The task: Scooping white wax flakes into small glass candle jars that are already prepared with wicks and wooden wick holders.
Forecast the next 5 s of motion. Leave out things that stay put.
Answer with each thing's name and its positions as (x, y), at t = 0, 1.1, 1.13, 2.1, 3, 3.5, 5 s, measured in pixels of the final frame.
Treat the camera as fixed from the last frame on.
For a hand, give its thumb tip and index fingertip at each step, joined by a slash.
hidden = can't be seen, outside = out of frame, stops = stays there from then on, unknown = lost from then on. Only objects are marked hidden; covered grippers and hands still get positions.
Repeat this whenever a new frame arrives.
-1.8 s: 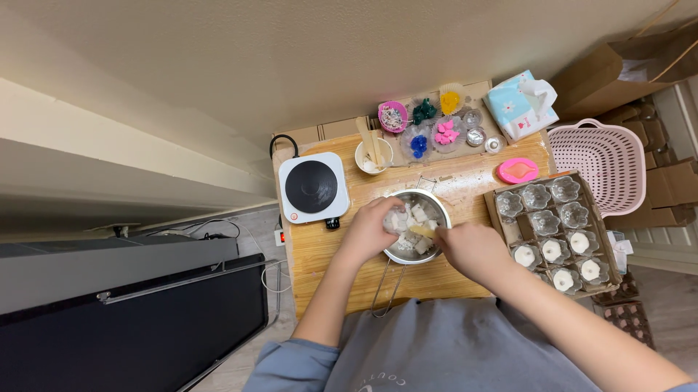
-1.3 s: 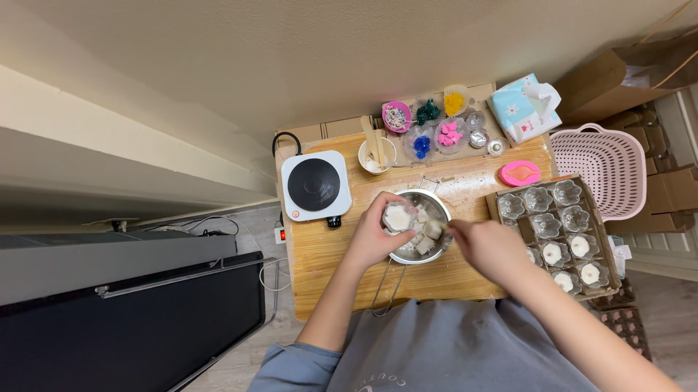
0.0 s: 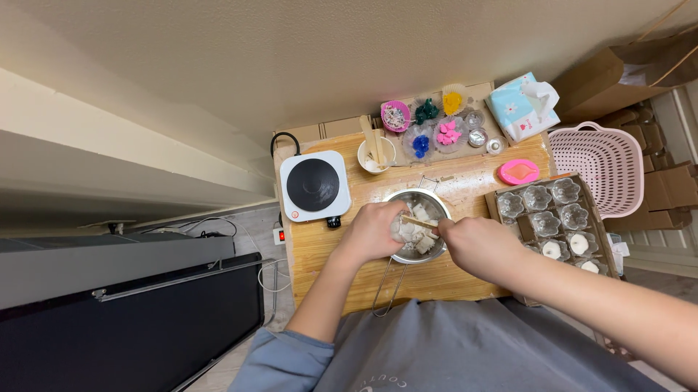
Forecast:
small glass candle jar with white wax: (401, 225) (412, 228) (413, 228) (405, 225) (412, 225) (413, 234) (411, 238)
flat wooden stick: (421, 223) (427, 224) (427, 225) (425, 223) (424, 222) (424, 233) (435, 272)
left hand: (404, 236)/(406, 211) (416, 236)/(419, 214) (415, 237)/(419, 215) (413, 238)/(412, 215) (414, 238)/(409, 219) (403, 237)/(406, 226) (400, 242)/(402, 231)
right hand: (451, 238)/(447, 230) (434, 226)/(463, 245) (434, 226)/(461, 246) (441, 234)/(455, 234) (454, 240)/(454, 234) (428, 236)/(445, 247) (422, 255)/(434, 264)

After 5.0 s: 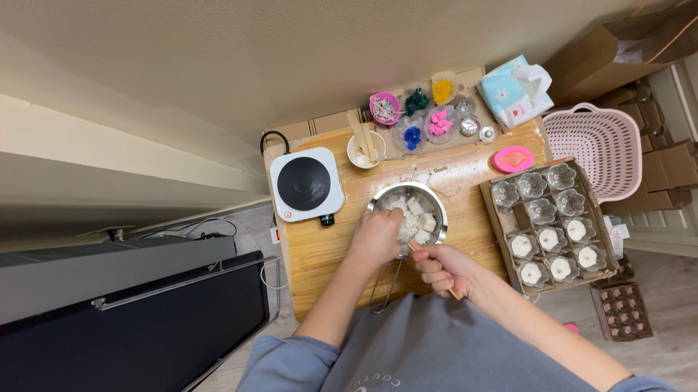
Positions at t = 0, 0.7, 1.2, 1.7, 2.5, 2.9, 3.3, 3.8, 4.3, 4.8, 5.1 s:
small glass candle jar with white wax: (404, 232) (396, 228) (398, 232) (405, 233) (403, 233) (405, 233) (400, 230) (386, 224) (392, 227) (395, 229) (388, 222)
flat wooden stick: (430, 265) (413, 247) (410, 257) (417, 256) (418, 256) (419, 259) (422, 247) (418, 232) (406, 228) (413, 234) (426, 220)
left hand: (393, 237)/(395, 225) (389, 232)/(401, 212) (392, 238)/(405, 221) (396, 239)/(405, 222) (401, 241)/(404, 220) (393, 236)/(399, 224) (387, 224)/(391, 219) (380, 229)/(383, 211) (381, 230)/(387, 214) (381, 233)/(385, 221) (382, 231)/(386, 211)
right hand: (416, 248)/(427, 256) (420, 249)/(430, 264) (417, 260)/(428, 273) (415, 256)/(427, 267) (414, 245)/(424, 260) (411, 246)/(424, 258) (419, 244)/(431, 251) (431, 243)/(416, 250) (417, 241)/(420, 234) (435, 249)/(434, 247) (440, 229)/(440, 228)

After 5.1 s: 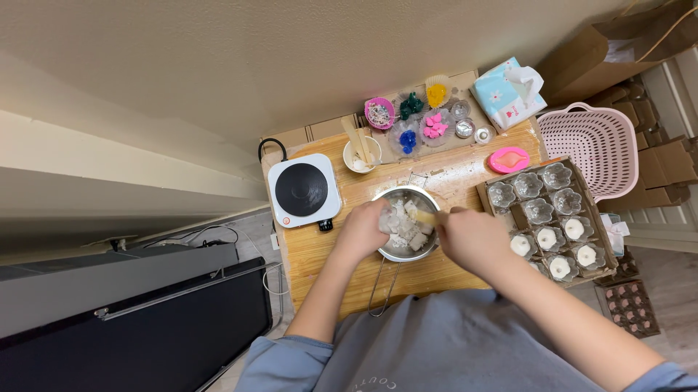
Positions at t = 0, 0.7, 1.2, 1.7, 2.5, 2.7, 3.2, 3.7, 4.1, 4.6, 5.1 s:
small glass candle jar with white wax: (389, 221) (390, 224) (385, 220) (390, 225) (403, 234) (404, 235) (404, 243) (404, 248) (402, 240) (410, 235) (415, 230)
flat wooden stick: (426, 218) (410, 217) (417, 228) (429, 213) (424, 233) (424, 236) (421, 243) (419, 251) (422, 241) (426, 237) (428, 231)
left hand: (383, 231)/(387, 211) (387, 237)/(381, 210) (396, 234)/(392, 204) (403, 239)/(398, 208) (410, 241)/(410, 219) (408, 244)/(413, 222) (406, 250)/(412, 232) (400, 252)/(411, 234) (401, 245)/(407, 226) (403, 244)/(409, 222) (411, 240)/(410, 215)
right hand: (440, 227)/(441, 225) (430, 227)/(422, 213) (429, 236)/(430, 222) (450, 225)/(453, 222) (458, 239)/(458, 229) (455, 244)/(451, 235) (457, 252)/(434, 245) (447, 257)/(429, 255) (438, 239)/(450, 250) (438, 223)/(468, 233) (441, 210)/(464, 226)

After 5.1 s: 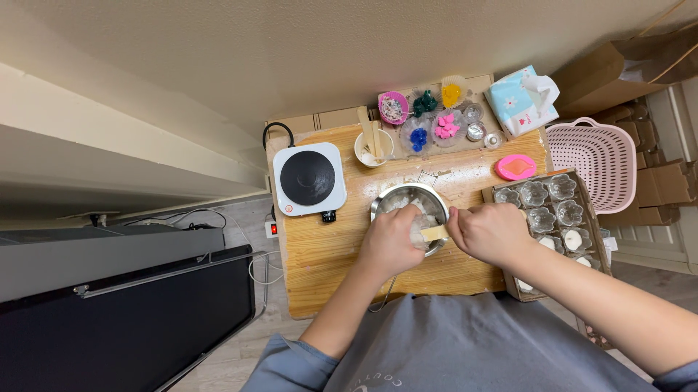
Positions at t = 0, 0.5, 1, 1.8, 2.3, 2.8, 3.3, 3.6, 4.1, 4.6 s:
small glass candle jar with white wax: (422, 231) (420, 228) (419, 248) (429, 254) (421, 239) (412, 234) (409, 234) (409, 233) (414, 236) (420, 231)
flat wooden stick: (435, 233) (435, 231) (436, 253) (445, 273) (435, 250) (424, 242) (424, 240) (433, 235) (434, 238) (432, 232)
left hand: (418, 240)/(418, 215) (415, 238)/(417, 213) (416, 256)/(427, 236) (421, 263)/(434, 249) (413, 246)/(420, 226) (407, 246)/(412, 225) (406, 244)/(415, 220) (410, 248)/(418, 222) (424, 255)/(423, 228) (433, 248)/(425, 228)
right hand: (450, 213)/(471, 231) (451, 234)/(465, 236) (451, 258)/(474, 269) (448, 268)/(481, 299) (438, 247)/(473, 268) (432, 244)/(451, 255) (436, 242)/(446, 250) (446, 241)/(466, 236) (447, 226)/(482, 233) (441, 201)/(476, 217)

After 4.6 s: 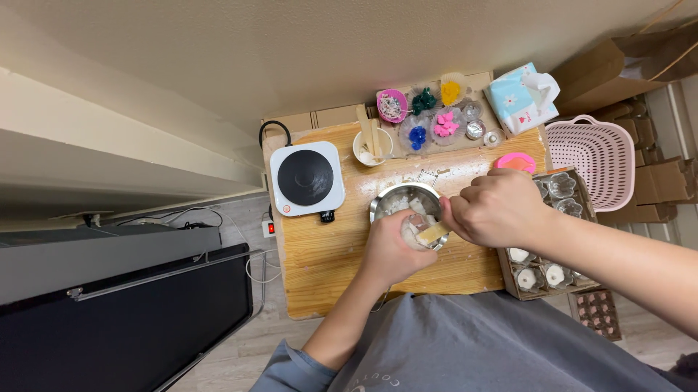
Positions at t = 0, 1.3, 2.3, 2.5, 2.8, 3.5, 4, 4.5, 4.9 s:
small glass candle jar with white wax: (421, 232) (426, 252) (421, 261) (422, 261) (418, 259) (410, 238) (408, 234) (411, 233) (405, 232)
flat wooden stick: (433, 233) (449, 245) (441, 268) (440, 267) (434, 264) (428, 243) (433, 243) (434, 247) (431, 241)
left hand: (434, 249)/(426, 229) (432, 275)/(437, 242) (431, 287)/(437, 262) (429, 285)/(437, 258) (423, 283)/(430, 257) (413, 260)/(415, 236) (399, 245)/(399, 232) (398, 241)/(399, 232) (389, 237)/(390, 226)
right hand: (443, 201)/(478, 217) (479, 247)/(514, 238) (464, 279)/(485, 273) (469, 277)/(488, 277) (448, 273)/(468, 269) (439, 245)/(445, 246) (435, 238)/(446, 254) (439, 243)/(448, 257) (436, 239)/(438, 254)

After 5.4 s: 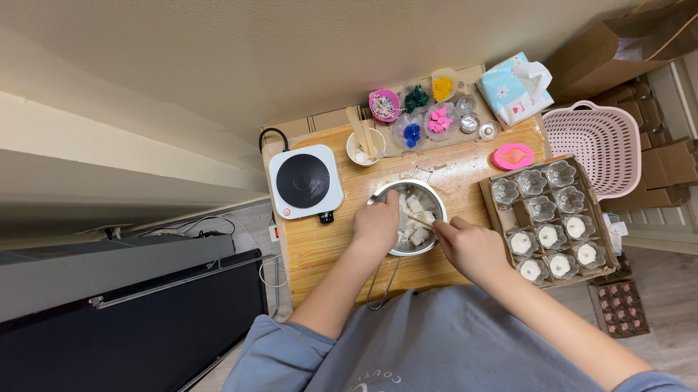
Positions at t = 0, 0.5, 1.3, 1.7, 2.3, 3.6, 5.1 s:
left hand: (384, 229)/(386, 204) (393, 231)/(392, 200) (401, 224)/(399, 202) (398, 226)/(402, 208) (392, 226)/(397, 207) (394, 225)/(390, 203) (395, 231)/(409, 206)
right hand: (438, 236)/(438, 229) (445, 233)/(449, 233) (443, 238)/(442, 227) (444, 239)/(441, 236) (430, 238)/(424, 243) (442, 234)/(443, 225) (438, 247)/(427, 228)

